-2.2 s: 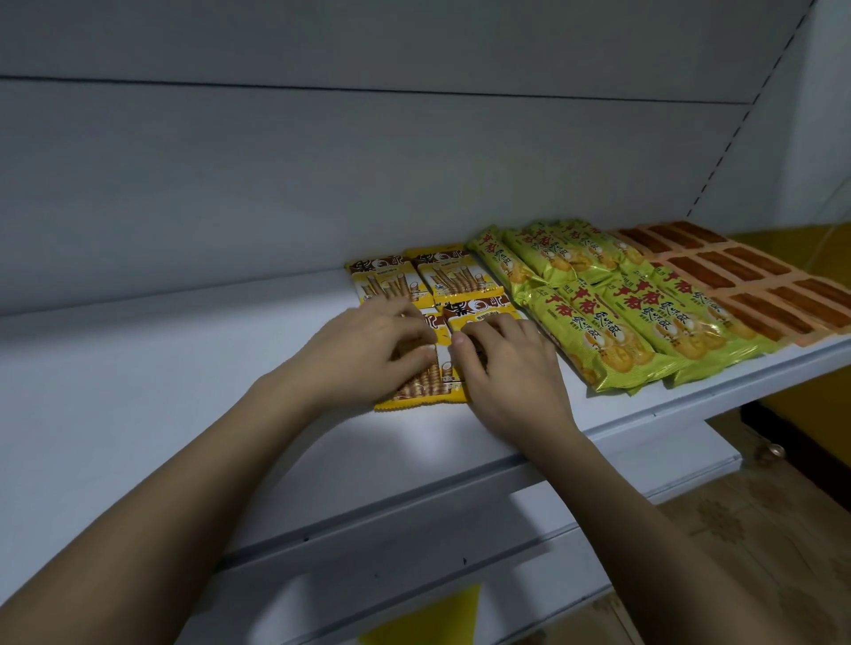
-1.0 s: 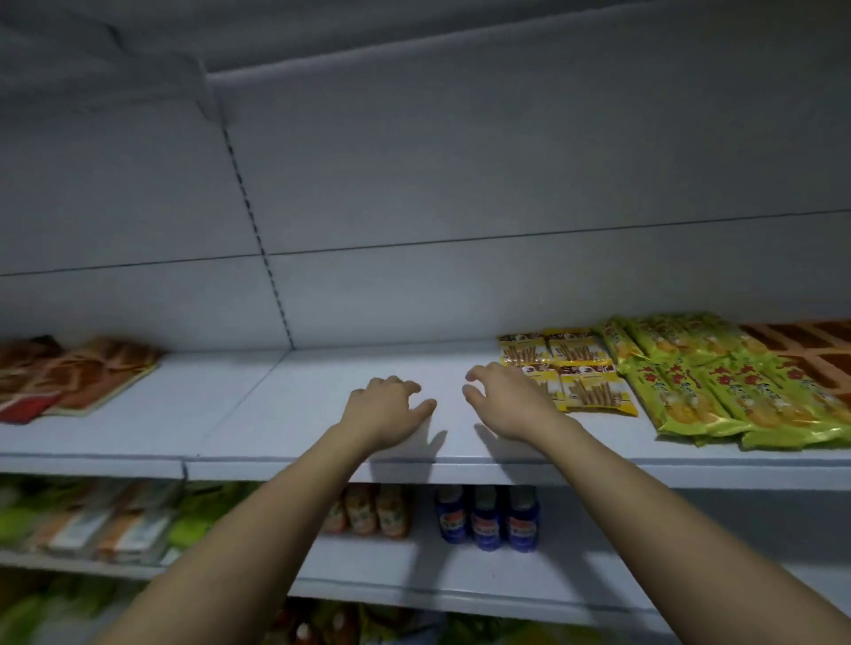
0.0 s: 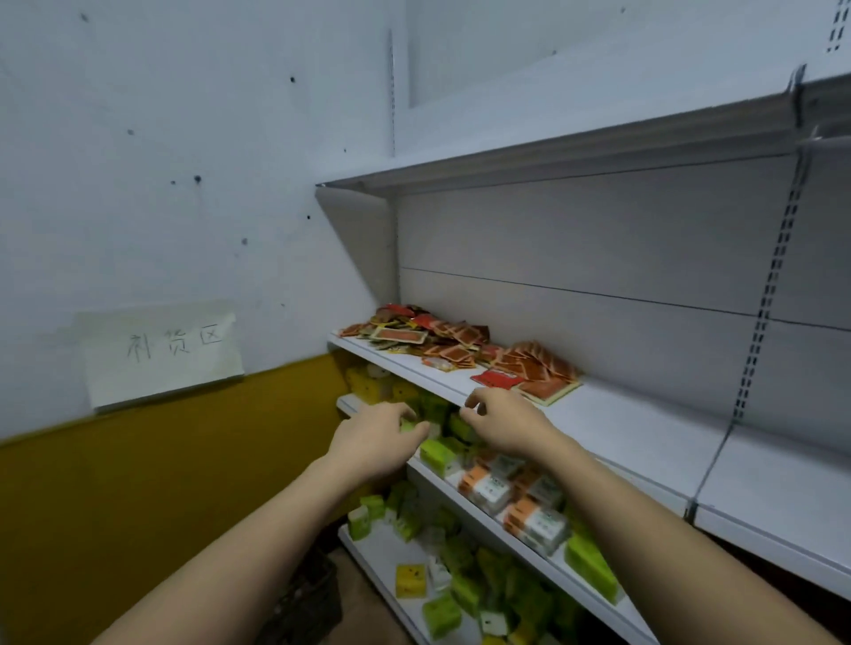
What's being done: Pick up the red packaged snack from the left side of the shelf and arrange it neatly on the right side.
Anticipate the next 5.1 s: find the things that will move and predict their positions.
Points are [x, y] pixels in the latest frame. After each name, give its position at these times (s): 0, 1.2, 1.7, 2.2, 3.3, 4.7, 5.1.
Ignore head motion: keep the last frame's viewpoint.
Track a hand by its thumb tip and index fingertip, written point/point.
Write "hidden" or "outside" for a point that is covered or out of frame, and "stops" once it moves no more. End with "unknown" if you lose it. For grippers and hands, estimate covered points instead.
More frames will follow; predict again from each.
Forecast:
small orange spicy-strip packet: hidden [449, 346] [445, 344] [493, 332] [517, 332] [509, 324] [510, 322]
small orange spicy-strip packet: hidden hidden hidden hidden [551, 333] [520, 334] [521, 332]
left hand: [433, 419]/[418, 419] [432, 352]/[435, 354] [440, 333]/[444, 333] [494, 331]/[494, 319] [520, 329]/[527, 328] stops
right hand: [458, 407]/[466, 410] [458, 352]/[460, 357] [453, 354]/[456, 350] [512, 338]/[509, 337] [552, 331]/[553, 328] [547, 363]/[565, 376] [561, 348]/[562, 355]

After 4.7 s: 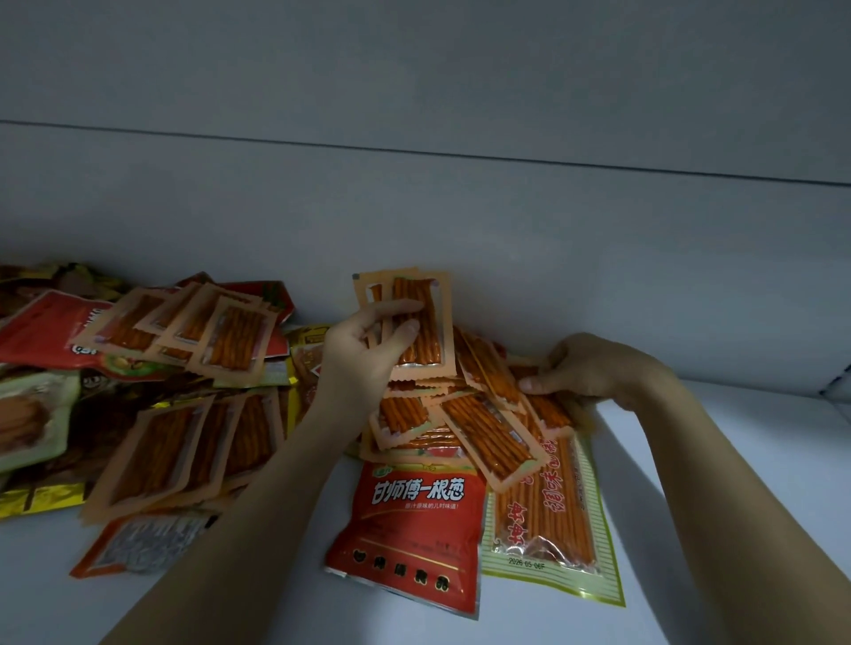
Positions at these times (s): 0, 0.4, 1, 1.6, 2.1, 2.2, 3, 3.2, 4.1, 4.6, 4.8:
small orange spicy-strip packet: [378, 301] [384, 300] [388, 301] [379, 293] [393, 308] [414, 304] outside hidden hidden hidden hidden
small orange spicy-strip packet: [418, 323] [427, 325] [414, 308] [407, 296] [427, 302] [447, 301] outside hidden hidden hidden hidden
small orange spicy-strip packet: [545, 402] [559, 392] [461, 328] [453, 321] [452, 317] [466, 319] hidden hidden hidden hidden hidden
small orange spicy-strip packet: hidden [505, 374] [505, 374] [517, 372] [504, 330] [510, 339] hidden hidden hidden hidden hidden
left hand: [410, 324]/[418, 308] [420, 326]/[429, 309] [435, 341]/[431, 301] [427, 330]/[431, 298] [456, 341]/[385, 250] [464, 349]/[396, 266] unknown
right hand: [510, 388]/[542, 393] [559, 352]/[543, 357] [556, 341]/[549, 348] [521, 381]/[531, 370] [507, 342]/[505, 338] [511, 350]/[515, 344] unknown

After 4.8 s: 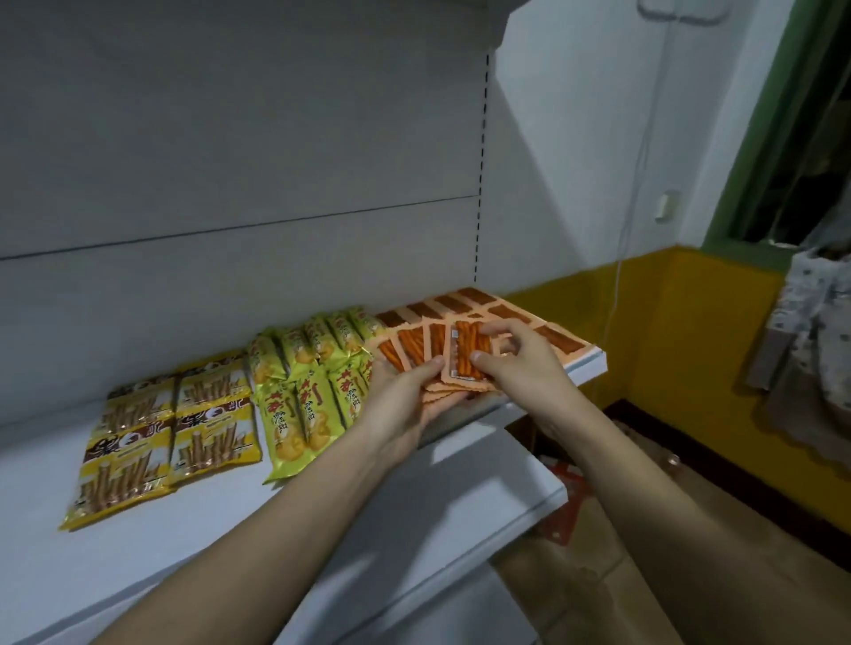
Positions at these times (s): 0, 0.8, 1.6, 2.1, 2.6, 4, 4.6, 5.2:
small orange spicy-strip packet: [387, 352] [304, 290] [357, 265] [390, 266] [404, 271] [447, 267] [487, 268] [491, 275]
small orange spicy-strip packet: [412, 347] [313, 298] [347, 281] [381, 289] [396, 297] [451, 297] stops
small orange spicy-strip packet: [436, 344] [346, 291] [378, 277] [431, 277] [425, 307] [446, 295] stops
small orange spicy-strip packet: [469, 351] [411, 303] [412, 310] stops
left hand: [445, 364]/[440, 340] [340, 297]/[331, 294] [375, 280]/[361, 279] [390, 286]/[384, 279] [407, 292]/[396, 291] [432, 282]/[418, 285] [425, 306]/[423, 307] [433, 299]/[421, 295]
right hand: [471, 349]/[476, 325] [422, 299]/[418, 294] [396, 262]/[395, 275] [434, 275]/[437, 262] [424, 294]/[426, 285] [445, 265]/[444, 267] [483, 270]/[477, 264] [469, 265]/[463, 270]

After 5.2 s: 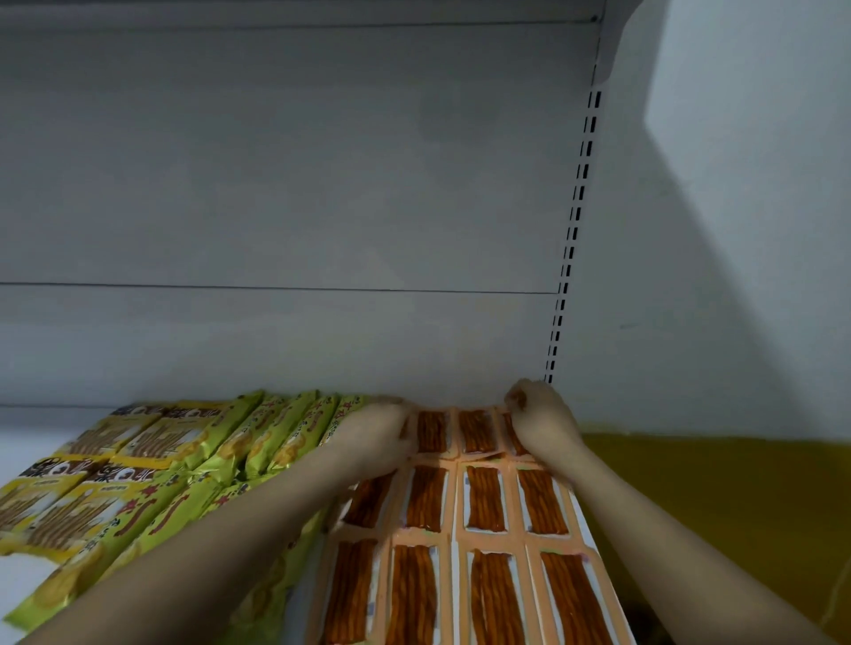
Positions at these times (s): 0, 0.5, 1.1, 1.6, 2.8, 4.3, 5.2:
small orange spicy-strip packet: [515, 432] [511, 451] hidden hidden hidden hidden hidden
left hand: [407, 437]/[417, 418] [146, 455]/[145, 454] outside outside outside outside outside
right hand: [514, 395]/[507, 399] [199, 442]/[209, 449] outside outside outside outside outside

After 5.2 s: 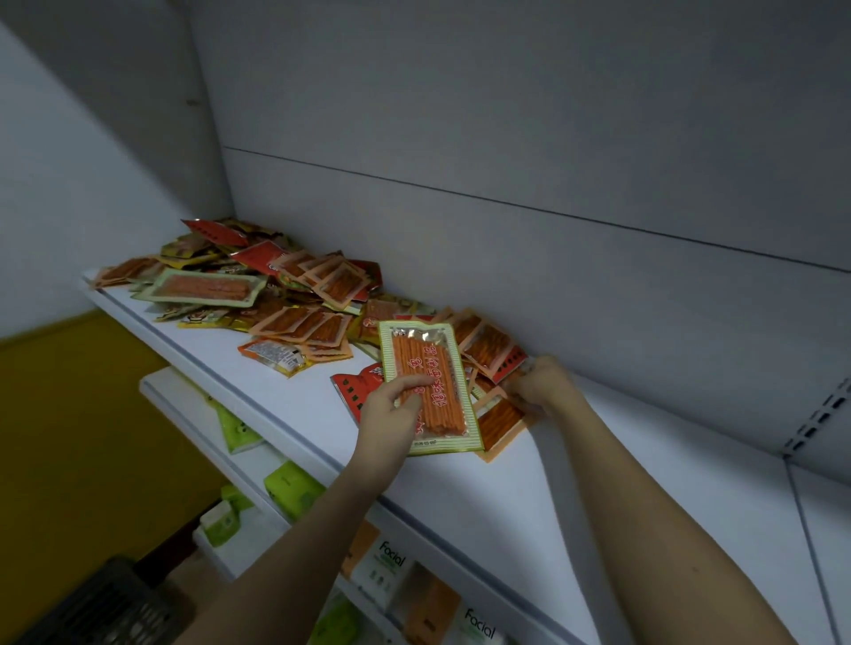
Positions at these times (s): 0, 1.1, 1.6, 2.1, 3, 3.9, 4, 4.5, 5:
large green-edged red snack pack: [428, 384] [399, 341] [305, 334] [34, 323] [72, 271] [401, 319] [465, 353] outside outside
large green-edged red snack pack: [527, 366] [469, 361] [357, 352] [89, 317] [76, 259] [404, 306] [486, 362] outside outside
large green-edged red snack pack: [202, 287] [202, 287] [202, 287] [202, 287] [189, 262] [429, 393] [532, 482] outside outside
left hand: [412, 391]/[437, 379] [450, 376]/[441, 349] [335, 354]/[322, 326] [98, 335]/[78, 319] [96, 282]/[90, 268] [398, 356]/[417, 348] [463, 395]/[490, 395] outside outside
right hand: [506, 386]/[513, 384] [479, 403]/[506, 379] [379, 357]/[404, 335] [222, 294]/[233, 292] [186, 286]/[205, 260] [495, 407]/[486, 380] [612, 480]/[589, 448] outside outside

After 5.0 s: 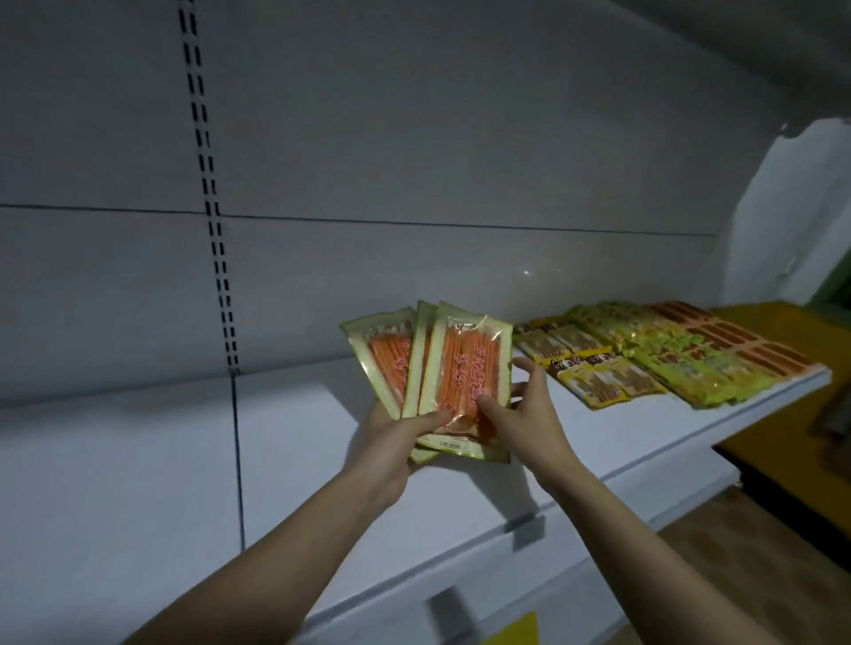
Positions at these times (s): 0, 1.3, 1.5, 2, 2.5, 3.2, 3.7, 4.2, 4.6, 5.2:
large green-edged red snack pack: [384, 362] [448, 344] [455, 341] [445, 354] [432, 359] [480, 359] [586, 406] [606, 428] [608, 434] [598, 417]
large green-edged red snack pack: [425, 352] [447, 353] [461, 355] [484, 350] [474, 371] [481, 366] [476, 371] stops
large green-edged red snack pack: [467, 380] [541, 351] [557, 357] stops
left hand: [450, 414]/[433, 384] [450, 368]/[435, 358] [457, 369]/[441, 357] [421, 367]/[417, 364] [406, 369]/[396, 363] [441, 374]/[440, 365] [516, 376]/[497, 359] [518, 402]/[495, 381] [521, 405]/[497, 384] [371, 437]/[353, 430]
right hand: [478, 392]/[507, 360] [509, 359]/[500, 351] [496, 352]/[496, 342] [511, 349]/[511, 325] [481, 390]/[464, 383] [505, 358]/[485, 350] [571, 396]/[560, 358] [568, 449]/[541, 404] [566, 444]/[538, 404] [429, 404]/[434, 418]

